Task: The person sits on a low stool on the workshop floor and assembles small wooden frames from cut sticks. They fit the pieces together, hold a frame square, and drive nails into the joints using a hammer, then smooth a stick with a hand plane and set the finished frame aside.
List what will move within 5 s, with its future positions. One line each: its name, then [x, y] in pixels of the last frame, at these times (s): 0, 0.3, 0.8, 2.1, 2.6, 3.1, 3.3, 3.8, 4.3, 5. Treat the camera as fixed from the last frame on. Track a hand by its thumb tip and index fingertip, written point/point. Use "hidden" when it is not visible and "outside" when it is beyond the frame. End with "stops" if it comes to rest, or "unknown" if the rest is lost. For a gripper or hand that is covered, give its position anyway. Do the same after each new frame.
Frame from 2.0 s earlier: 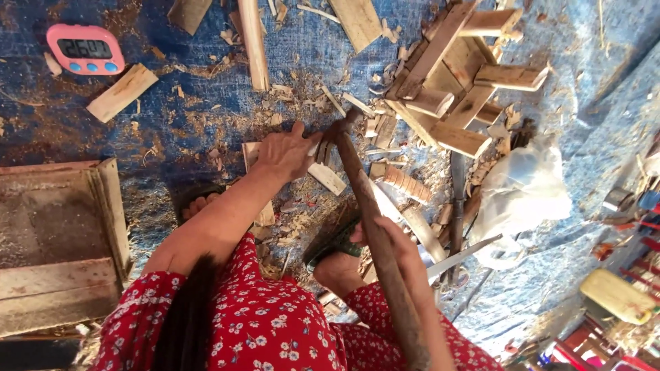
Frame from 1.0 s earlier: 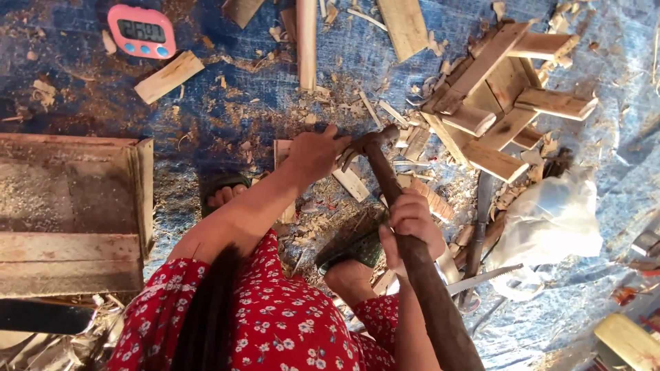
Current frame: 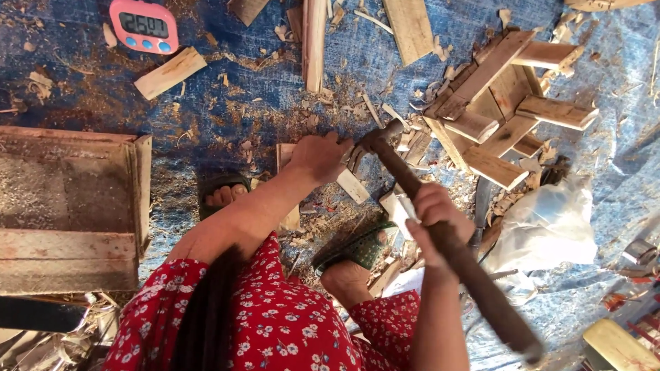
claw hammer with wooden handle: [431, 216] [478, 178] [505, 173] [461, 258] [450, 264] [411, 222] [424, 223] stops
L-shaped wooden frame piece: [286, 157] [293, 160] [275, 152] [290, 145] [284, 140] [278, 134] [283, 142] [288, 140] [282, 150] [292, 144]
short flat wooden stick: [352, 185] [352, 185] [352, 185] [352, 185] [352, 185] [352, 185] [360, 184] [360, 133] [347, 138] [346, 143]
left hand: [340, 160]/[351, 138] [354, 169]/[345, 157] [340, 170]/[347, 133] [205, 110]/[206, 106] [264, 134]/[265, 118] [275, 153]/[265, 124] [286, 172]/[268, 139] [289, 157]/[275, 134] [274, 152]/[275, 130] [290, 150]/[293, 113]
right hand: [406, 220]/[418, 227] [454, 194]/[478, 189] [519, 186]/[536, 176] [473, 279]/[496, 271] [410, 280]/[413, 271] [400, 229]/[422, 218] [349, 195]/[356, 171] [335, 157]/[355, 129] [336, 158]/[351, 130] [345, 168]/[361, 145]

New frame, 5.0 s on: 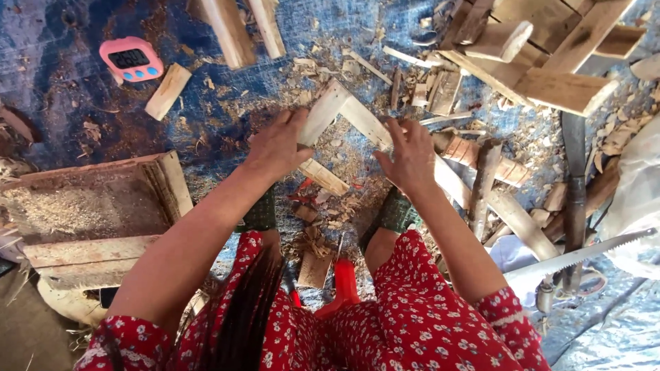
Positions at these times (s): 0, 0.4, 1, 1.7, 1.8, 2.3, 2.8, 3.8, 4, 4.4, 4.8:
claw hammer with wooden handle: [482, 194] [482, 194] [482, 194] [482, 194] [482, 194] [482, 194] [482, 194] [482, 194] [482, 194] [464, 193] [467, 193]
L-shaped wooden frame piece: [310, 139] [313, 129] [303, 161] [307, 163] [306, 166] [313, 162] [304, 156] [291, 125] stops
left hand: [310, 145]/[305, 107] [311, 136]/[308, 95] [327, 120]/[322, 86] [330, 116]/[322, 84] [330, 117]/[319, 82] [328, 116]/[327, 82] [343, 111]/[348, 89] unknown
right hand: [378, 148]/[388, 118] [400, 146]/[406, 107] [381, 144]/[383, 115] [380, 138]/[383, 115] [381, 142]/[387, 113] [383, 180]/[374, 165] [383, 142]/[386, 112] [416, 195]/[413, 177] [428, 197]/[425, 184] [449, 216]/[429, 213] [472, 212]/[455, 204]

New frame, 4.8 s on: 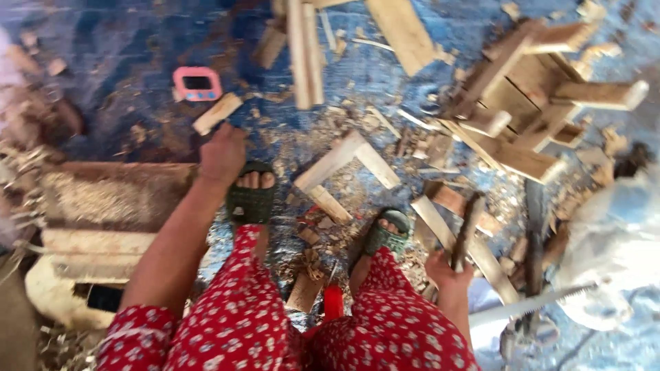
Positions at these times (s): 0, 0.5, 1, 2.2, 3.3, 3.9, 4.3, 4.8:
claw hammer with wooden handle: [464, 239] [489, 337] [507, 310] [447, 223] stops
L-shaped wooden frame piece: [317, 173] [317, 173] [317, 173] [317, 173] [325, 184] [332, 182] [335, 175] [358, 156]
short flat wooden stick: [376, 165] [376, 165] [376, 165] [376, 165] [384, 160] [385, 159] [385, 159] [393, 159]
left hand: [241, 143]/[240, 139] [289, 175]/[298, 171] [361, 164]/[361, 157] [359, 177]/[363, 167] [359, 155]/[368, 139] [348, 150]/[349, 140] [330, 177]/[327, 159] [369, 175]/[368, 167]
right hand: [466, 261]/[451, 252] [471, 357]/[465, 343] [469, 278]/[465, 272] [367, 195]/[370, 202] [374, 173]/[375, 174] [377, 173]/[377, 171] [376, 170]/[375, 172] [369, 177]/[365, 180]

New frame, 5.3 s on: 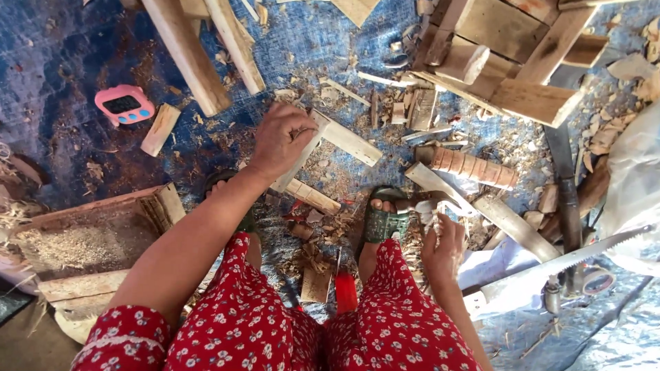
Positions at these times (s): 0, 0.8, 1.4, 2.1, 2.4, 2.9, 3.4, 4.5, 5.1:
claw hammer with wooden handle: [433, 222] [429, 239] [426, 226] [374, 185] [339, 168] [357, 160] [359, 156] [332, 147] [328, 152]
L-shaped wooden frame piece: [291, 173] [291, 174] [287, 177] [290, 175] [287, 183] [287, 175] [288, 174] [287, 183] [285, 187]
left hand: [310, 129]/[315, 126] [316, 122]/[317, 127] [317, 124]/[318, 131] [317, 126]/[315, 132] [321, 130]/[316, 134] [311, 122]/[311, 123] [314, 121]/[314, 123] [325, 127]/[321, 131] [325, 127]/[323, 133]
right hand: [428, 229]/[435, 212] [411, 244]/[422, 232] [428, 246]/[422, 221] [362, 189]/[374, 184] [352, 171]/[357, 166] [357, 168]/[366, 153] [353, 167]/[363, 156] [345, 162]/[356, 140] [341, 165]/[345, 159]

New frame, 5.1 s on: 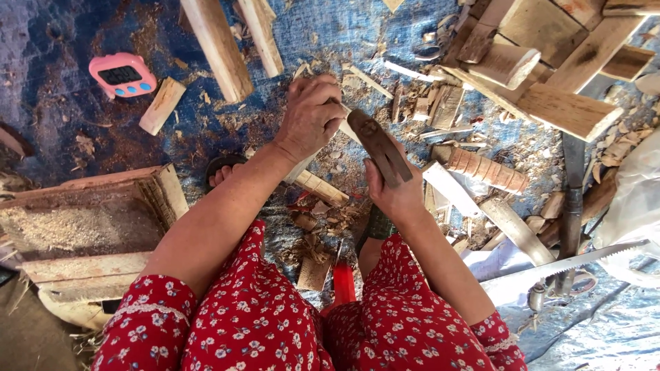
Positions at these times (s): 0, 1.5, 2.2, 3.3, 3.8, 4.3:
claw hammer with wooden handle: [386, 160] [389, 166] [408, 169] [379, 211] [426, 190] [489, 203]
short flat wooden stick: [349, 126] [349, 126] [364, 137] [364, 128] [369, 133] [360, 128]
left hand: [343, 111]/[341, 117] [333, 130]/[338, 91] [331, 127]/[328, 86] [342, 128]/[333, 88] [333, 124]/[321, 88] [336, 124]/[322, 96]
right hand: [363, 156]/[366, 149] [366, 161]/[371, 150] [384, 167]/[396, 155] [359, 157]/[372, 149] [409, 189]/[418, 185] [378, 133]/[370, 118]

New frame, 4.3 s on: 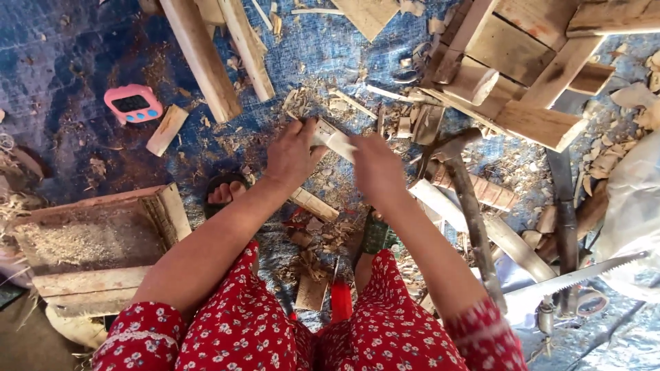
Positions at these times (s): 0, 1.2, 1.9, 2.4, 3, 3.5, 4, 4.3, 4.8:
claw hammer with wooden handle: [471, 211] [471, 211] [471, 211] [471, 211] [471, 211] [471, 211] [470, 208] [483, 220] [363, 185]
L-shaped wooden frame piece: [299, 192] [298, 197] [287, 184] [293, 181] [288, 181] [287, 175] [287, 180] [290, 183] [281, 191]
short flat wooden stick: [343, 145] [335, 145] [337, 144] [329, 142] [338, 140] [344, 145] [352, 150] [356, 152] [360, 159]
left hand: [324, 144]/[310, 119] [326, 155]/[328, 135] [306, 137]/[308, 134] [312, 141]/[310, 138] [323, 133]/[322, 133] [322, 125]/[321, 131] [325, 126]/[321, 133] [331, 128]/[325, 136] [332, 141]/[323, 143]
right hand: [359, 149]/[352, 136] [334, 145]/[329, 132] [334, 154]/[337, 126] [326, 149]/[328, 121] [344, 148]/[344, 120] [366, 155]/[361, 133] [448, 189]/[468, 169] [454, 222]/[470, 217] [366, 198]/[372, 168]

